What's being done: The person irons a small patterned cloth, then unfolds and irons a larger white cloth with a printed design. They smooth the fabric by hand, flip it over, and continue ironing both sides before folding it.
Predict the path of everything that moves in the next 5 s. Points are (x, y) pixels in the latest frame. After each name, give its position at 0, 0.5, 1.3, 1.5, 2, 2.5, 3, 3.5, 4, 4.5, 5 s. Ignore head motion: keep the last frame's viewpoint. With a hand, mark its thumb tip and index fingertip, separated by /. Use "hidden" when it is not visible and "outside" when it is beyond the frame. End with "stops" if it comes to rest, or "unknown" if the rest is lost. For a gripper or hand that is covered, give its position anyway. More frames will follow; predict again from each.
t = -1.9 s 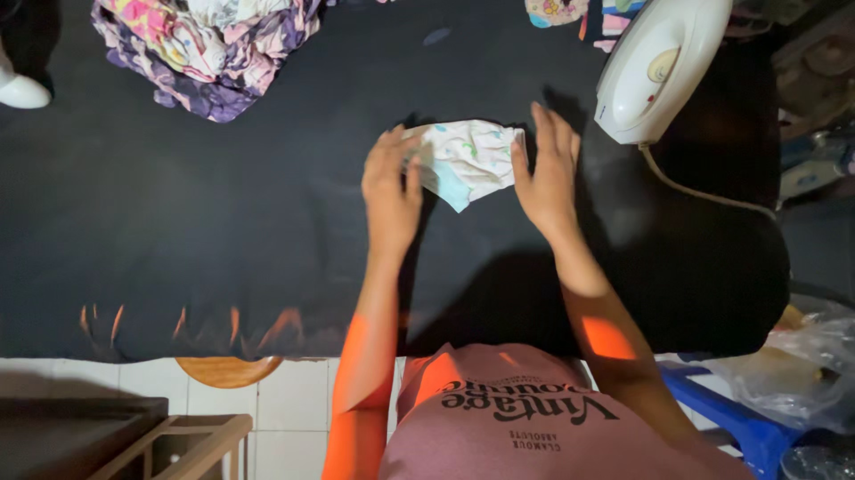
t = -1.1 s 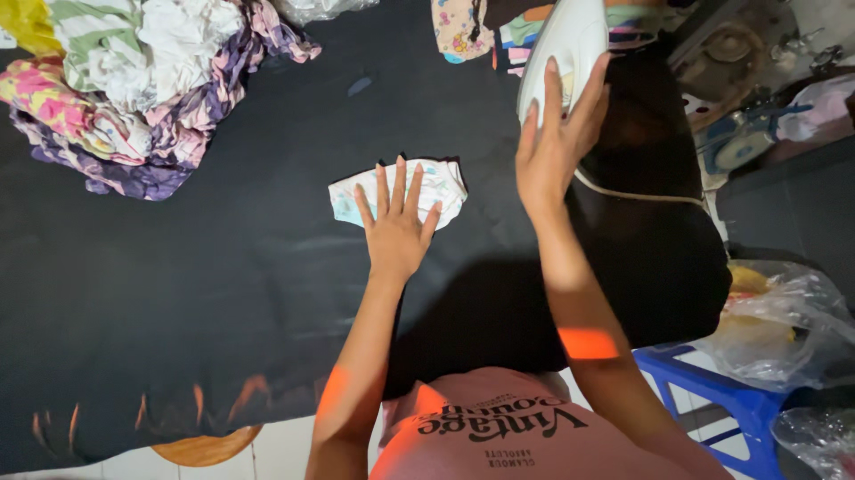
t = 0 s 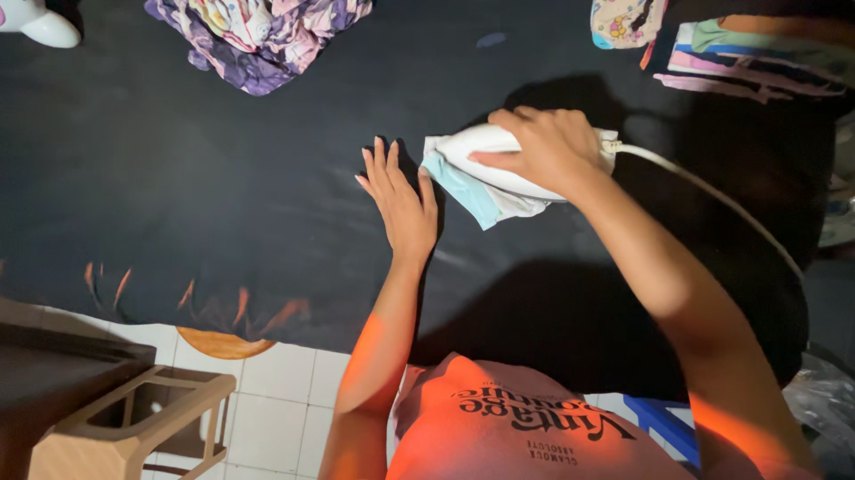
small white patterned cloth with light blue trim: (481, 189) (475, 180) (484, 163) (484, 163) (477, 177) (480, 183) (487, 172) (486, 171) (481, 173) (479, 173) (475, 169)
white electric iron: (521, 157) (562, 178) (539, 208) (509, 198) (569, 195) (489, 141) (629, 170) (645, 89) (675, 70) (707, 86) (702, 109)
left hand: (422, 171)/(393, 142) (419, 172)/(392, 144) (396, 166)/(381, 141) (392, 165)/(379, 138) (420, 162)/(388, 132) (425, 166)/(381, 132) (426, 162)/(403, 141) (427, 158)/(415, 149) (422, 158)/(410, 149) (426, 156)/(411, 150) (458, 196)/(443, 193)
right hand: (473, 161)/(498, 127) (509, 177)/(532, 143) (490, 221)/(504, 178) (456, 205)/(479, 169) (521, 182)/(550, 151) (436, 138)/(462, 110) (588, 132)/(628, 117) (649, 77)/(698, 56) (666, 85)/(723, 65) (680, 103)/(764, 88) (488, 167)/(507, 133)

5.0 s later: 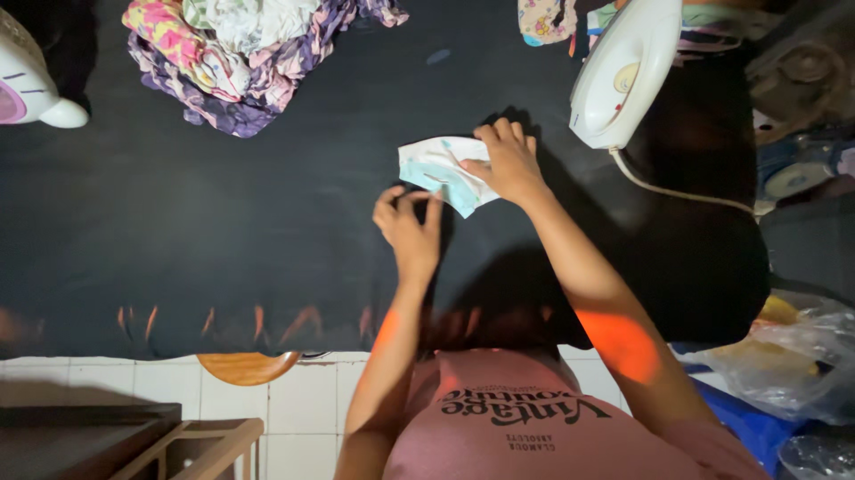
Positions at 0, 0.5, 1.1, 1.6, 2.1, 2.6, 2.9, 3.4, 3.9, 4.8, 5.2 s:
small white patterned cloth with light blue trim: (450, 171) (483, 188) (540, 169) outside outside outside outside hidden hidden hidden hidden
larger white cloth with printed design: outside outside outside outside outside outside outside outside (310, 9) (433, 142) (470, 200)
left hand: (439, 198)/(426, 198) (444, 216)/(440, 218) (502, 170)/(480, 137) outside outside outside (549, 87)/(525, 32) (367, 132)/(334, 93) (336, 127)/(305, 87) (381, 166)/(354, 97) (365, 177)/(355, 156)
right hand: (463, 168)/(474, 135) (503, 172)/(508, 173) (584, 172)/(593, 119) outside outside outside (568, 73)/(574, 33) (371, 127)/(380, 82) (340, 73)/(344, 20) (562, 148)/(574, 123) (615, 114)/(651, 91)

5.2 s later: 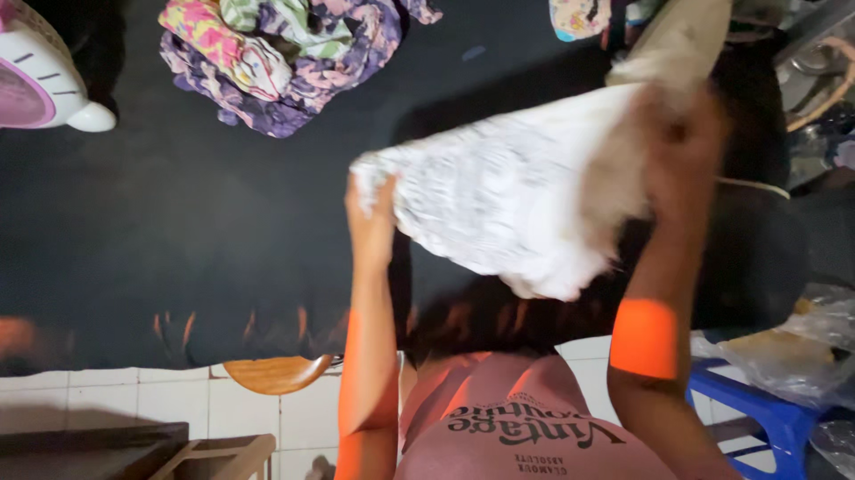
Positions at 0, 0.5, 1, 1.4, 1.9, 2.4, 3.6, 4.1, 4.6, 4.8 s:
larger white cloth with printed design: (514, 193) (499, 183) (503, 180) (501, 181) (481, 195) (489, 186) (520, 196) (487, 197) (495, 203) (496, 180)
left hand: (397, 176)/(385, 156) (431, 224)/(382, 196) (496, 235)/(461, 195) (453, 232)/(453, 204) (401, 227)/(404, 199) (502, 232)/(478, 197) (427, 163)/(415, 127) (476, 237)/(444, 206) (472, 205)/(472, 189) (391, 158)/(403, 141)
right hand: (648, 106)/(681, 83) (513, 222)/(530, 186) (531, 216)/(552, 174) (518, 215)/(522, 188) (513, 191)/(514, 180) (519, 195)/(517, 185) (561, 132)/(558, 97) (478, 221)/(480, 180) (521, 155)/(528, 152) (553, 127)/(559, 129)

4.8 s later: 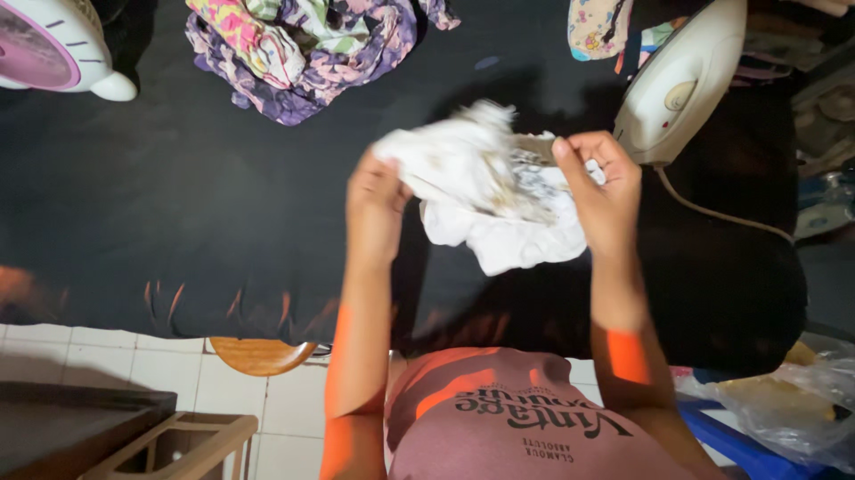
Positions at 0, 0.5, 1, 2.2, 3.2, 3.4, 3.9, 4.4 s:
larger white cloth with printed design: (488, 189) (475, 206) (480, 168) (430, 174) (415, 175) (460, 168) (443, 196) (434, 195)
left hand: (393, 157)/(406, 141) (397, 212)/(385, 220) (324, 154)/(312, 111) (357, 199)/(356, 148) (453, 195)/(452, 180) (386, 176)/(394, 165) (439, 200)/(434, 184) (486, 234)/(475, 197)
right hand: (556, 144)/(561, 147) (541, 216)/(555, 190) (659, 167)/(658, 156) (502, 187)/(519, 162) (546, 177)/(542, 172) (626, 161)/(624, 164) (537, 201)/(546, 167) (551, 215)/(546, 213)

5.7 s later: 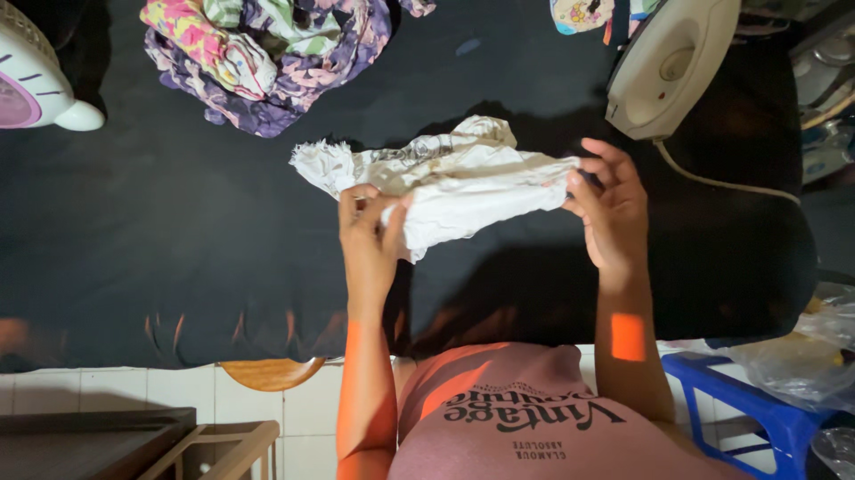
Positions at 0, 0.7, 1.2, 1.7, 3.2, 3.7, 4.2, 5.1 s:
larger white cloth with printed design: (441, 184) (414, 185) (423, 180) (518, 198) (447, 185) (427, 192) (429, 210) (428, 214)
left hand: (407, 206)/(400, 201) (463, 227)/(462, 211) (412, 197)/(408, 181) (511, 218)/(486, 170) (372, 240)/(378, 167) (472, 235)/(454, 185) (345, 227)/(364, 192) (491, 213)/(498, 175)
right hand: (571, 178)/(586, 143) (518, 201)/(518, 160) (511, 169)/(509, 141) (559, 155)/(580, 125) (584, 151)/(606, 101) (480, 217)/(483, 208) (567, 189)/(576, 172) (551, 198)/(543, 168)

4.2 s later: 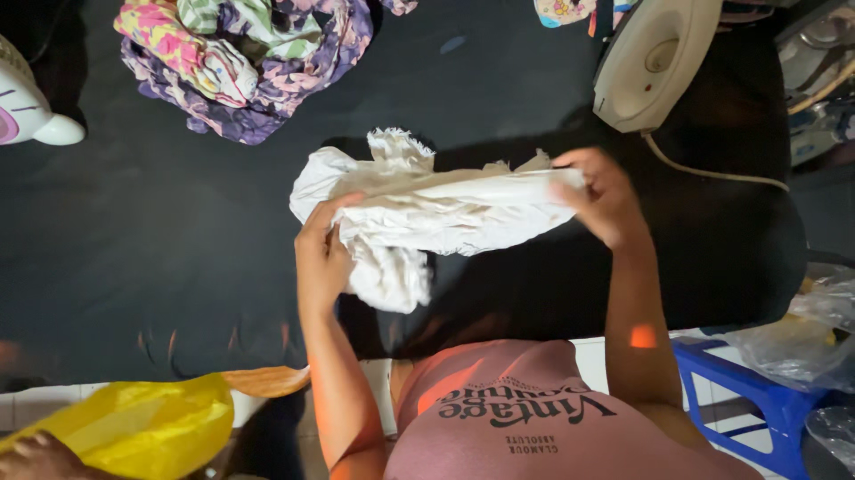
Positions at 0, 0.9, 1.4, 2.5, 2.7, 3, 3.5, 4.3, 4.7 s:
larger white cloth with printed design: (421, 211) (419, 215) (418, 221) (449, 207) (439, 214) (441, 223) (441, 221) (434, 225) (443, 213)
left hand: (337, 231)/(355, 195) (482, 212)/(488, 173) (476, 202)/(474, 152) (440, 186)/(429, 152) (472, 280)/(476, 221) (431, 235)/(441, 198) (391, 207)/(379, 170) (406, 197)/(396, 157) (383, 143)/(386, 138)
right hand: (558, 184)/(566, 166) (542, 194)/(533, 163) (524, 183)/(521, 156) (641, 141)/(659, 152) (656, 155)/(685, 159) (500, 212)/(502, 186) (538, 194)/(539, 192) (542, 186)/(542, 181) (567, 159)/(568, 154)

